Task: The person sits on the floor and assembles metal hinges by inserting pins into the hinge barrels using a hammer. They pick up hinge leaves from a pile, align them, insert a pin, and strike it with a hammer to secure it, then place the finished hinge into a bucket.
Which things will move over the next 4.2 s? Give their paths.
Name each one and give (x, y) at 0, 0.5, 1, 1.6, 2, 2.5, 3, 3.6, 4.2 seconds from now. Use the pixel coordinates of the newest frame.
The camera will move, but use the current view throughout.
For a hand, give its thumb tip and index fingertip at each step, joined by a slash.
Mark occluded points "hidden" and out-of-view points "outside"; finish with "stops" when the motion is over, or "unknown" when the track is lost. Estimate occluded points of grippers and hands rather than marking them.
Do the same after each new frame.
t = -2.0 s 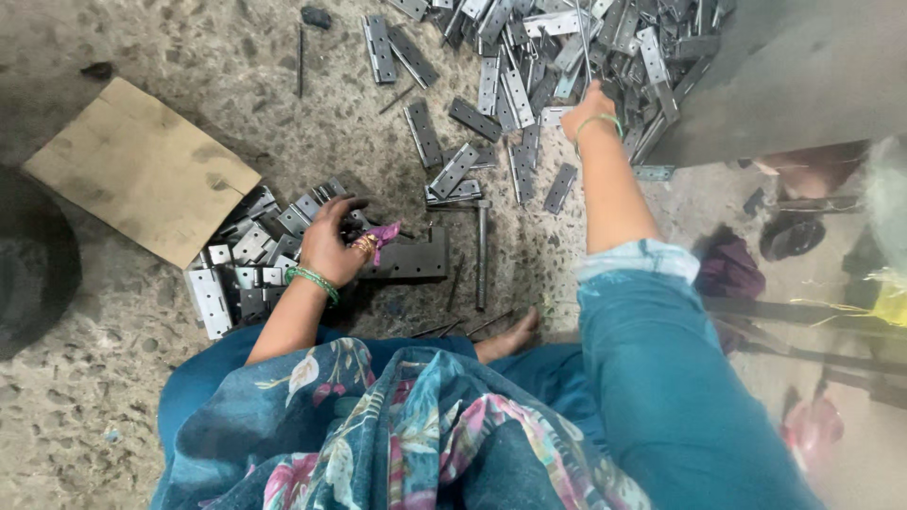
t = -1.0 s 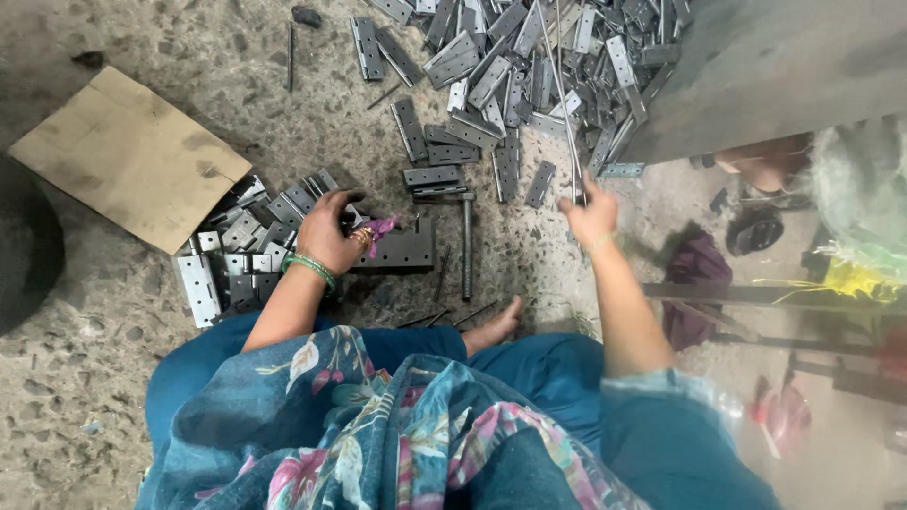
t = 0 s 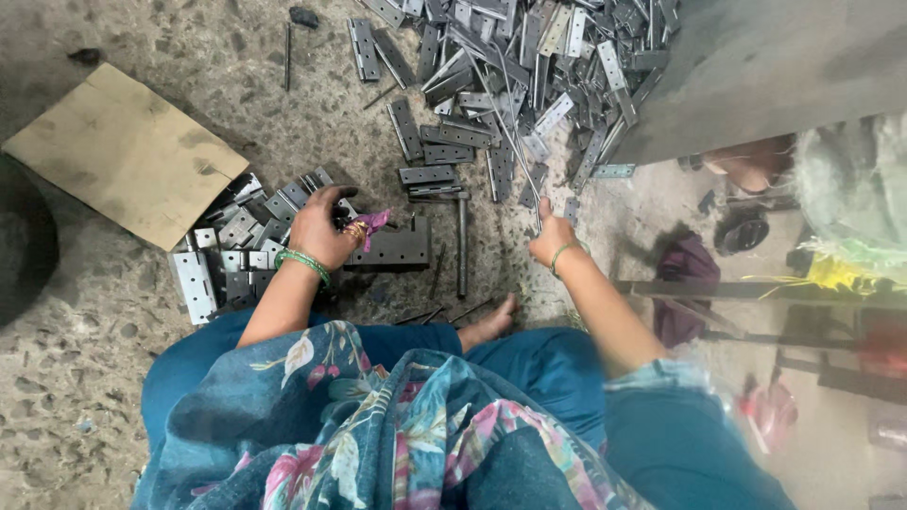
long bent wire hook: (510, 135) (570, 173) (502, 70) (446, 188) (589, 123) (563, 99) (535, 199) (538, 93) (501, 102)
heap of steel hinges: (496, 85) (487, 90) (481, 84) (474, 97) (480, 99) (483, 99) (472, 108) (456, 106) (456, 105)
right hand: (537, 243)/(548, 198) (577, 274)/(595, 236) (494, 134)/(514, 106) (514, 302)/(518, 261) (571, 208)/(600, 180) (537, 180)/(568, 153) (556, 300)/(570, 258) (539, 177)/(564, 148) (511, 201)/(524, 166)

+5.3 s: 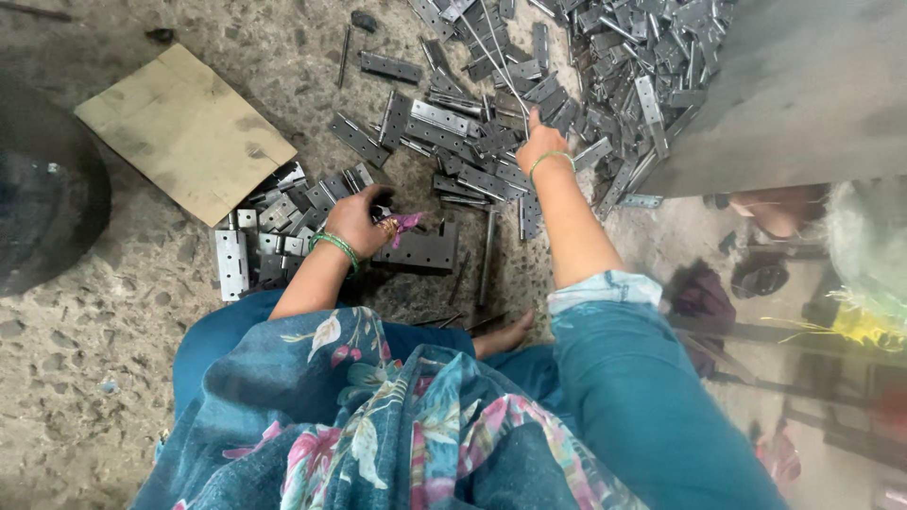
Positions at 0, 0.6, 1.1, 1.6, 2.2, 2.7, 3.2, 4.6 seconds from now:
long bent wire hook: (499, 60) (548, 179) (557, 110) (533, 71) (548, 212) (562, 105) (502, 119) (561, 161)
heap of steel hinges: (468, 120) (476, 127) (477, 123) (466, 126) (471, 136) (468, 138) (466, 133) (467, 144)
right hand: (527, 147)/(536, 106) (589, 283)/(593, 247) (553, 194)/(586, 170) (537, 144)/(551, 112) (586, 329)/(594, 287) (555, 191)/(577, 166) (513, 225)/(530, 185) (561, 249)/(576, 218)

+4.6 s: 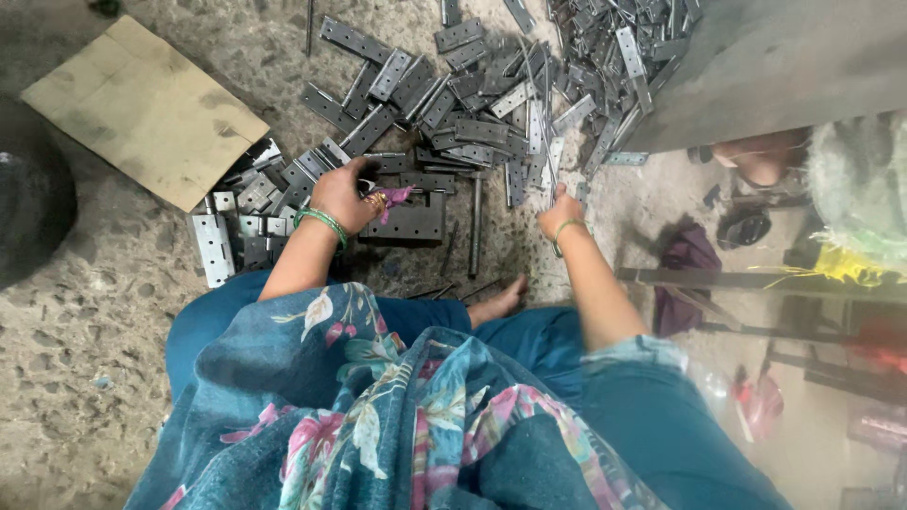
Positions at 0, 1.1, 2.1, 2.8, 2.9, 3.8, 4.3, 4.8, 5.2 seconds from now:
long bent wire hook: (544, 120) (560, 111) (589, 197) (556, 213) (592, 188) (540, 193) (534, 174) (505, 211) (539, 80)
pale green hinge: (628, 159) (628, 159) (628, 159) (628, 159) (628, 159) (568, 190) (533, 208) (539, 216) (539, 216)
heap of steel hinges: (446, 106) (447, 108) (449, 118) (449, 118) (449, 118) (449, 118) (449, 118) (457, 126) (433, 113)
left hand: (379, 200)/(369, 161) (361, 203)/(356, 170) (356, 202)/(345, 169) (351, 206)/(347, 181) (351, 209)/(346, 179) (345, 208)/(340, 179) (343, 208)/(333, 177) (351, 210)/(342, 176) (360, 205)/(347, 171)
right hand: (548, 210)/(562, 178) (549, 179)/(567, 165) (561, 261)/(564, 266) (541, 291)/(550, 259) (552, 269)/(560, 253) (562, 306)/(576, 273) (519, 236)/(533, 221) (528, 306)/(536, 266) (540, 139)/(554, 112)

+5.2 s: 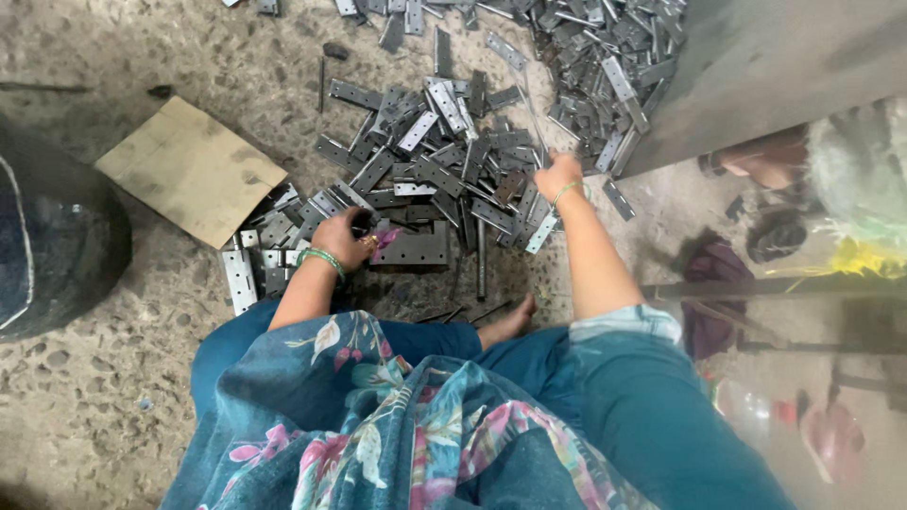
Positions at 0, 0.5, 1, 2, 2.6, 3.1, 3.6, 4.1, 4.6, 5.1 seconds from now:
long bent wire hook: (533, 113) (515, 147) (574, 221) (575, 200) (565, 218) (575, 235) (587, 259) stops
heap of steel hinges: (437, 153) (434, 152) (466, 192) stops
left hand: (375, 241)/(362, 211) (387, 238)/(372, 204) (375, 242)/(364, 217) (381, 237)/(380, 203) (416, 309)/(424, 276) (438, 387)/(453, 351) (451, 424)/(477, 384) (384, 343)/(389, 299) (380, 287)/(371, 242) (358, 260)/(339, 227)
right hand: (539, 166)/(551, 141) (534, 229)/(544, 198) (592, 307)/(606, 270) (580, 244)/(592, 223) (544, 253)/(552, 234) (547, 281)/(548, 267) (547, 308)/(554, 288) (489, 297)/(479, 265) (486, 272)/(486, 247) (451, 261)/(451, 239)

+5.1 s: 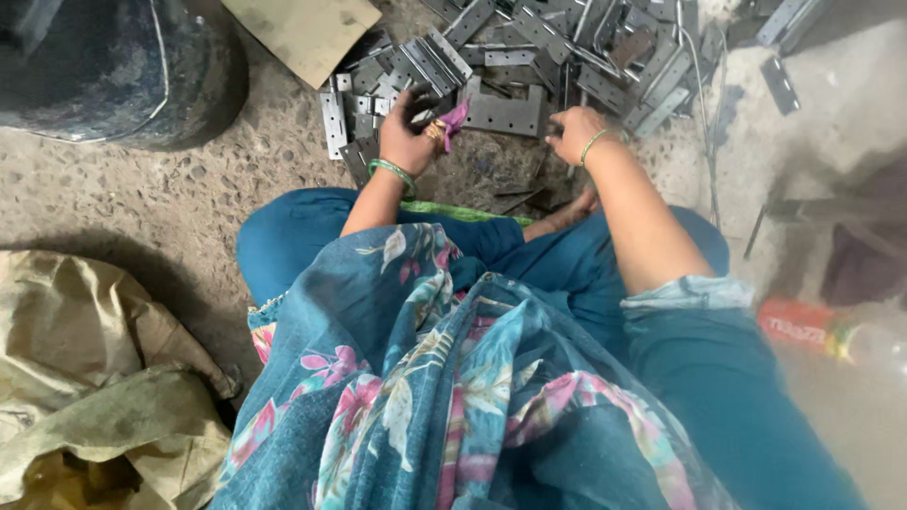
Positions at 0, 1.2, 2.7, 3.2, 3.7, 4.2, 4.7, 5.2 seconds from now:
grey steel hinge: hidden (561, 107) (509, 132) (475, 150) (472, 149) (472, 150) (497, 122) (519, 93)
left hand: (447, 121)/(431, 82) (441, 152)/(430, 117) (457, 148)/(459, 129) (467, 146)/(464, 119) (457, 146)/(455, 127) (458, 147)/(461, 129) (457, 140)/(450, 102) (451, 131)/(445, 110)
right hand: (546, 141)/(550, 118) (570, 83)/(564, 96) (498, 140)/(494, 151) (492, 167)/(480, 171) (499, 152)/(492, 152) (494, 152)/(487, 154) (509, 140)/(517, 98) (534, 112)/(545, 94)

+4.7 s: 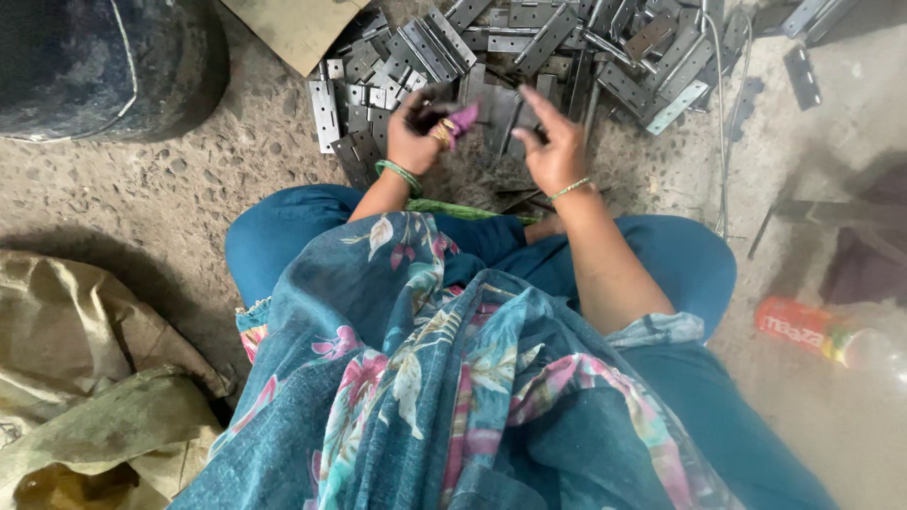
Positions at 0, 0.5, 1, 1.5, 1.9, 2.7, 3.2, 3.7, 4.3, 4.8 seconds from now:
grey steel hinge: (502, 122) (525, 86) (471, 111) (365, 91) (368, 110) (368, 110) (368, 110) (368, 110) (368, 110) hidden
grey steel hinge: hidden hidden (582, 88) (580, 78) (551, 76) (487, 138) (479, 152) (512, 105) (474, 129) (334, 80)
left hand: (457, 129)/(449, 88) (450, 119)/(445, 96) (447, 135)/(441, 114) (369, 104)/(345, 93) (435, 113)/(422, 85) (475, 140)/(475, 127) (466, 154)/(470, 135) (434, 122)/(440, 98) (454, 147)/(457, 123) (341, 90)/(327, 89)
right hand: (512, 132)/(523, 88) (540, 101)/(552, 82) (483, 127)/(495, 94) (567, 98)/(580, 91) (560, 85)/(565, 73) (517, 147)/(514, 142) (496, 168)/(493, 152) (510, 114)/(516, 107) (478, 146)/(476, 134) (660, 105)/(682, 112)

